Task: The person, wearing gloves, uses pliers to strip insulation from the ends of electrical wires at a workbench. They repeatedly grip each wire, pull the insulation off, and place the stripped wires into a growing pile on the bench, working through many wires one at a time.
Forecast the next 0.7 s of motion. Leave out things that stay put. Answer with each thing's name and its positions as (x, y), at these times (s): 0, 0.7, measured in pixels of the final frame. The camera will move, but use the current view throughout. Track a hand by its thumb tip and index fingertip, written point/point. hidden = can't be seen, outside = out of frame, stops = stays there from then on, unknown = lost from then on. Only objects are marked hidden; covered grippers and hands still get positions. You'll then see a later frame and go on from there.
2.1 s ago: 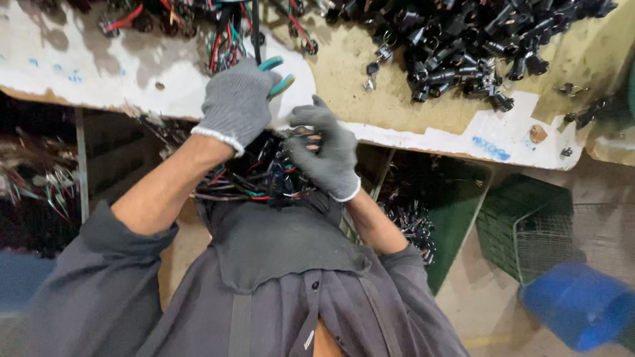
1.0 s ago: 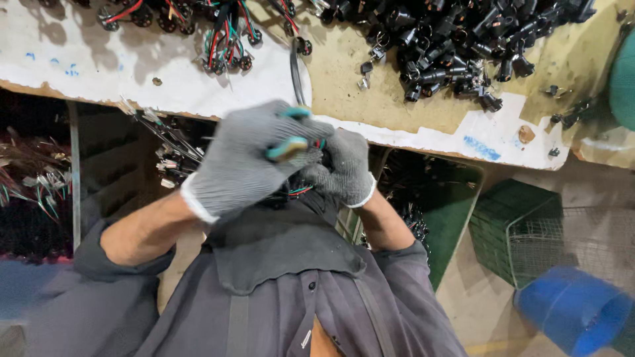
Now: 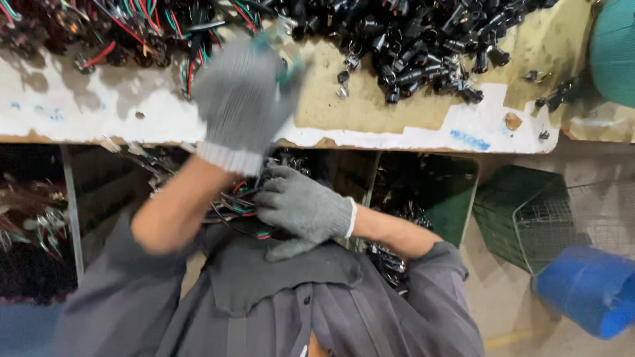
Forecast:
pliers with teal and yellow handles: (276, 58) (208, 94)
left hand: (315, 67)/(282, 68) (240, 117)/(215, 107)
right hand: (270, 249)/(270, 210) (381, 28)/(397, 11)

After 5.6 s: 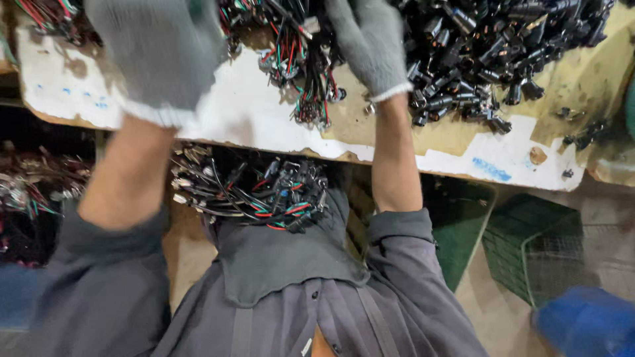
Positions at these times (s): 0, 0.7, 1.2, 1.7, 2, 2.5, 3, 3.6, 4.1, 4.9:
pliers with teal and yellow handles: hidden (238, 124) (248, 121) (205, 115) (262, 154) (210, 196) outside (290, 155) (256, 128) (199, 123)
bunch of black cables with colored wires: (303, 60) (293, 79) stops
black switch housing: hidden hidden (366, 64) (312, 161) (305, 183) hidden hidden hidden hidden hidden
black cable with red and green wires: hidden (277, 99) (280, 95) (291, 88) (322, 119) (299, 131) (267, 169) hidden hidden hidden
left hand: (224, 6)/(199, 4) (253, 130)/(249, 123) (247, 134)/(257, 116) (253, 145)/(258, 127) (294, 168)/(300, 145) (298, 235)/(303, 229) (326, 326)/(340, 318) (298, 159)/(276, 145) (254, 138)/(258, 129) (252, 157)/(257, 126)
right hand: (346, 4)/(354, 8) (352, 102)/(351, 79) (363, 68)/(371, 52) (295, 167)/(305, 149) (286, 211)/(291, 158) (277, 220)/(290, 195) (288, 230)/(291, 217) (287, 244)/(280, 234) (352, 79)/(342, 61) (328, 178)/(336, 166)

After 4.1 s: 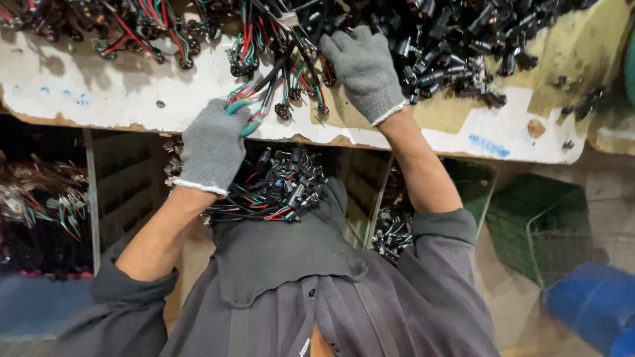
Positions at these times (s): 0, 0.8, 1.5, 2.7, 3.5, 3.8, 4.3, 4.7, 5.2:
pliers with teal and yellow handles: (243, 117) (177, 107) (141, 185) (221, 98) (254, 117) (243, 204) (256, 113) (161, 98) (193, 97)
black switch housing: hidden (334, 160) (297, 184) hidden hidden hidden hidden hidden hidden
black cable with red and green wires: (270, 77) (276, 89) (305, 118) hidden hidden hidden hidden hidden hidden
black switch housing: hidden hidden hidden (385, 88) (298, 159) hidden hidden hidden hidden
black cable with red and green wires: hidden hidden hidden (249, 63) (284, 83) (254, 116) (245, 181) (244, 150) (240, 190)
left hand: (242, 127)/(245, 118) (235, 140)/(239, 108) (265, 209)/(267, 182) (229, 108)/(233, 85) (273, 141)/(280, 123) (292, 225)/(288, 216) (248, 114)/(250, 111) (190, 97)/(182, 89) (214, 113)/(194, 101)
right hand: (338, 58)/(326, 40) (319, 161)/(326, 149) (282, 205)/(296, 179) (396, 92)/(374, 82) (277, 175)/(281, 148) (278, 212)/(267, 184) (284, 227)/(282, 209) (271, 209)/(263, 193) (277, 233)/(274, 228)

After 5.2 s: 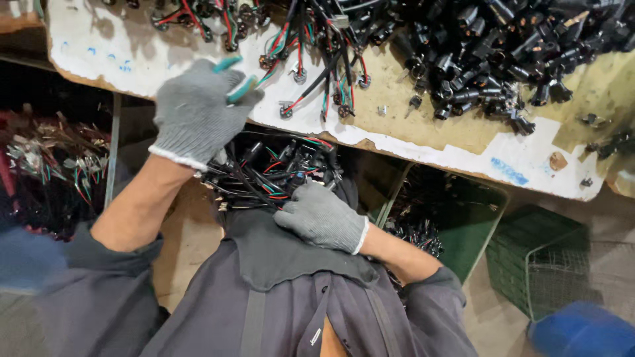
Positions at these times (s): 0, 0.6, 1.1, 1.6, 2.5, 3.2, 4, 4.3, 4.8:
pliers with teal and yellow handles: (234, 80) (247, 72) (278, 82) (265, 68) (248, 178) (287, 105) (278, 116) (311, 135) (308, 297)
black switch housing: hidden hidden (360, 119) (347, 141) hidden hidden hidden hidden hidden
black cable with red and green wires: hidden hidden (299, 22) (292, 15) (328, 121) hidden hidden hidden hidden
black switch housing: hidden hidden hidden hidden hidden hidden (356, 158) (339, 164) hidden
black cable with red and green wires: hidden hidden hidden hidden (325, 78) (320, 80) (361, 87) (359, 87) (252, 142)
left hand: (252, 99)/(235, 84) (250, 86)/(251, 81) (263, 90)/(263, 77) (267, 84)/(277, 70) (303, 208)/(311, 197) (279, 118)/(291, 107) (319, 149)/(324, 122) (330, 156)/(341, 126) (311, 289)/(331, 272)
right hand: (292, 225)/(290, 220) (392, 46)/(401, 41) (349, 110)/(354, 92) (323, 142)/(338, 128) (295, 197)/(305, 179) (384, 33)/(381, 23) (334, 161)/(350, 144) (315, 186)/(328, 141) (295, 211)/(298, 199)

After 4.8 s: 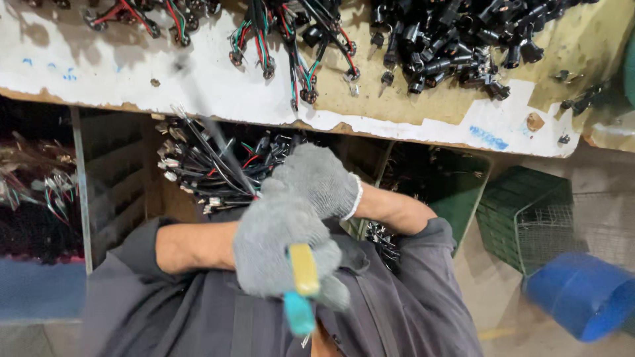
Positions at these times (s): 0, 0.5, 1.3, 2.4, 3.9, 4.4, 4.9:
pliers with teal and yellow handles: (301, 288) (270, 90) (246, 91) (282, 137) (224, 99) (246, 96) (271, 108)
black switch housing: hidden hidden (383, 91) (317, 165) hidden hidden hidden
black cable with red and green wires: (292, 58) (285, 57) (277, 57) (314, 97) hidden hidden hidden
black switch housing: hidden hidden hidden hidden hidden (416, 24) (416, 77)
black cable with red and green wires: hidden hidden hidden hidden hidden (274, 50) (280, 68)
black cable with red and green wires: hidden hidden hidden hidden (326, 65) (293, 58) (303, 77)
left hand: (303, 279)/(321, 259) (285, 102)/(277, 93) (264, 107)/(264, 85) (305, 166)/(313, 143) (256, 114)/(248, 106) (251, 107)/(255, 96) (262, 123)/(270, 110)
right hand: (277, 204)/(279, 191) (376, 33)/(391, 27) (382, 88)/(366, 80) (300, 194)/(286, 148) (337, 149)/(338, 140) (412, 30)/(418, 12) (386, 61)/(402, 54)

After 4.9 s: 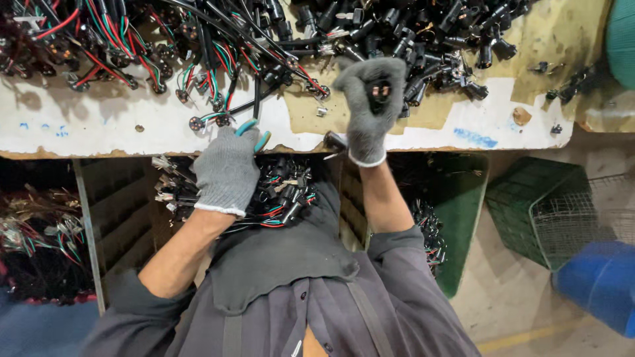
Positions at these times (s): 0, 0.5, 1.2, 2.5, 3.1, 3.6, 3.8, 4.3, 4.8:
pliers with teal and yellow handles: (254, 135) (205, 125) (192, 210) (201, 114) (225, 120) (254, 159) (185, 165) (284, 161) (226, 132)
black switch housing: (380, 92) (342, 148) hidden hidden hidden hidden hidden hidden hidden
black cable with red and green wires: (257, 97) (261, 101) (281, 125) hidden hidden hidden hidden hidden hidden
black switch housing: hidden hidden hidden (353, 88) (302, 168) (296, 188) (294, 187) hidden hidden
black cable with red and green wires: (266, 94) (266, 94) (266, 94) (284, 111) (276, 104) (295, 111) (289, 112) (146, 196) hidden
left hand: (247, 150)/(253, 137) (249, 150)/(252, 122) (252, 241)/(252, 213) (223, 135)/(226, 124) (212, 132)/(225, 122) (283, 176)/(289, 154) (244, 185)/(247, 163) (289, 180)/(299, 168) (233, 136)/(230, 128)
right hand: (349, 81)/(362, 73) (317, 144)/(334, 136) (269, 215)/(280, 195) (343, 100)/(341, 78) (281, 172)/(296, 162) (277, 216)/(278, 162) (267, 207)/(281, 180) (269, 245)/(272, 222) (267, 62)/(283, 55)

